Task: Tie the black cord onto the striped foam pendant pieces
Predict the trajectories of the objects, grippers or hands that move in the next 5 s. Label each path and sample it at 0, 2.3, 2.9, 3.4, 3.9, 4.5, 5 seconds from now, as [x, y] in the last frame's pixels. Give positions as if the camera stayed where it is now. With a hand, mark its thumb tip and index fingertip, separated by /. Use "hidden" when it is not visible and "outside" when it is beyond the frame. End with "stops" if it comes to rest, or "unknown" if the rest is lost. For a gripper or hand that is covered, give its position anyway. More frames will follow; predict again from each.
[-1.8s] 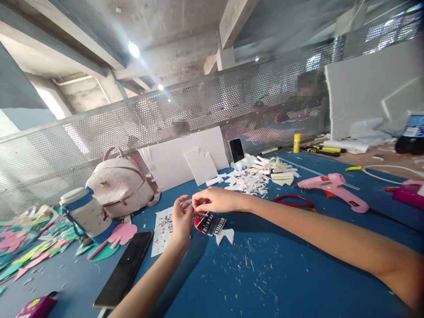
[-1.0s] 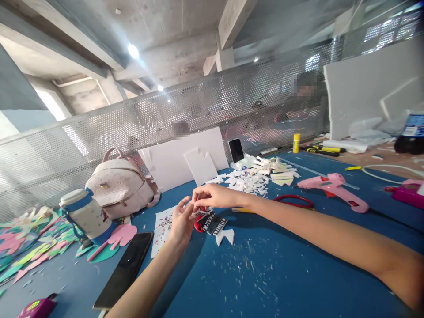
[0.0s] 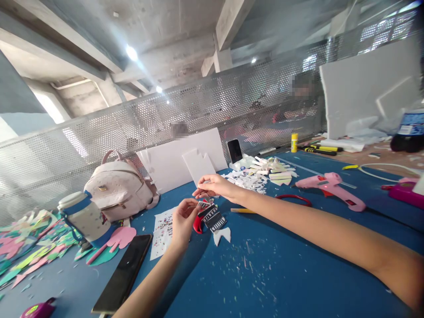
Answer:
striped foam pendant pieces on black cord: [215, 220] [236, 229] [231, 239] [229, 236] [226, 236] [226, 238] [223, 237]
right hand: [195, 185]/[200, 187] [216, 187]/[220, 192] [218, 198]/[221, 202] [217, 197]/[219, 201] [215, 194]/[218, 197] [209, 196]/[210, 199] [209, 199]/[209, 200]

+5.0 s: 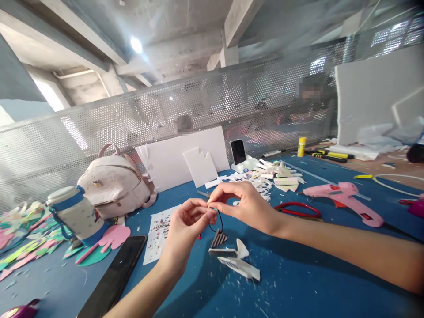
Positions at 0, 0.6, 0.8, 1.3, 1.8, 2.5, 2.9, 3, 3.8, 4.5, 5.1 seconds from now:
striped foam pendant pieces on black cord: [226, 252] [226, 257] [225, 256] [226, 251] [227, 254] [220, 252] [219, 255] [220, 255] [222, 263] [222, 260] [223, 259]
left hand: [216, 208]/[210, 206] [211, 207]/[211, 210] [208, 206]/[208, 209] [212, 206]/[215, 210] [215, 207]/[214, 214] [210, 212]/[210, 215] [208, 213]/[212, 211] [208, 214]/[215, 210] [208, 219]/[216, 224] [210, 213]/[212, 214] [215, 213]/[215, 218]
right hand: [211, 205]/[211, 207] [209, 207]/[210, 211] [209, 209]/[209, 214] [211, 205]/[212, 208] [213, 204]/[213, 207] [208, 213]/[209, 214] [208, 212]/[210, 214] [208, 212]/[210, 213] [210, 220]/[211, 222] [209, 212]/[209, 212] [212, 209]/[215, 213]

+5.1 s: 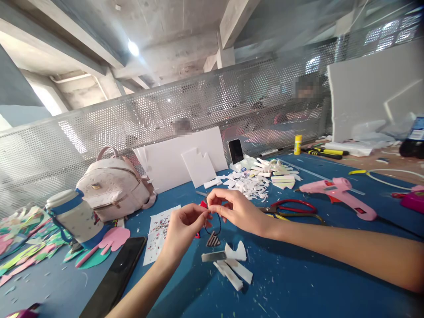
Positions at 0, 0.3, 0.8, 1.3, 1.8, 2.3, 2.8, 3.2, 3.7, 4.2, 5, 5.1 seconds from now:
left hand: [211, 211]/[212, 216] [212, 210]/[212, 215] [207, 209]/[206, 210] [206, 212]/[209, 210] [200, 212]/[207, 213] [196, 209]/[204, 213] [203, 209]/[204, 207] [204, 211]/[205, 211] [205, 209]/[206, 212] stops

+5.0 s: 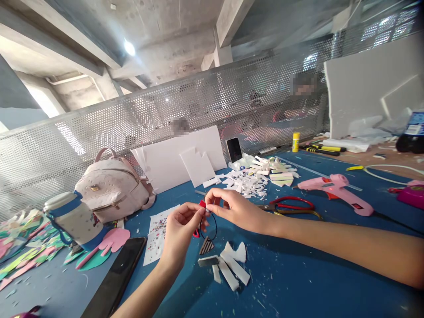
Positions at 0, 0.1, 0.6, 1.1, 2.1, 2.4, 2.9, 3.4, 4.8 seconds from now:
striped foam pendant pieces on black cord: [217, 259] [217, 258] [217, 255] [220, 250] [219, 251] [220, 252] [218, 255] [218, 256] [215, 248]
left hand: [206, 207]/[207, 213] [206, 207]/[206, 213] [204, 207]/[204, 212] [203, 208]/[202, 205] [208, 213]/[198, 207] [211, 213]/[204, 207] [213, 214]/[212, 213] [212, 212]/[212, 220] [205, 216]/[206, 220]
right hand: [208, 207]/[208, 210] [207, 207]/[208, 210] [204, 209]/[206, 211] [206, 203]/[210, 205] [209, 211]/[211, 215] [209, 211]/[211, 216] [208, 209]/[209, 214] [207, 209]/[209, 213] [216, 210]/[216, 215]

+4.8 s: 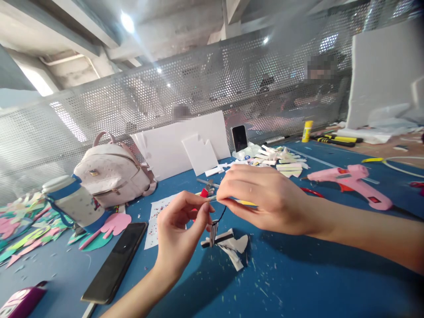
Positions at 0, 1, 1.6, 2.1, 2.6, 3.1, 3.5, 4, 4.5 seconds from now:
left hand: [210, 204]/[211, 208] [211, 204]/[212, 208] [211, 203]/[213, 209] [212, 201]/[214, 207] [212, 201]/[217, 203] [213, 202]/[216, 201] [210, 198]/[208, 197] [205, 196]/[206, 199] [209, 197]/[210, 201]
right hand: [224, 198]/[224, 204] [223, 197]/[223, 203] [224, 197]/[223, 204] [224, 197]/[223, 203] [222, 199]/[222, 203] [219, 194]/[221, 198] [211, 196]/[216, 200] [208, 200]/[213, 204] [208, 204]/[213, 202]

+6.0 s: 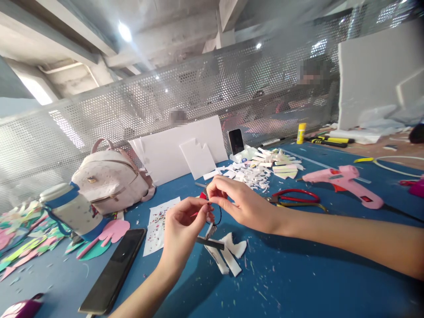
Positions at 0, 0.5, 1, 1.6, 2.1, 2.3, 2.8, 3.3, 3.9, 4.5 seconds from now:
left hand: [211, 204]/[212, 206] [213, 204]/[212, 203] [211, 203]/[211, 209] [210, 203]/[210, 211] [213, 205]/[213, 214] [213, 205]/[213, 214] [204, 205]/[206, 213] [203, 218]/[210, 214] stops
right hand: [212, 198]/[215, 203] [211, 198]/[213, 203] [209, 201]/[210, 204] [209, 201]/[210, 203] [212, 200]/[214, 206] [213, 199]/[214, 205] [213, 202]/[217, 205] [214, 220]/[224, 217] stops

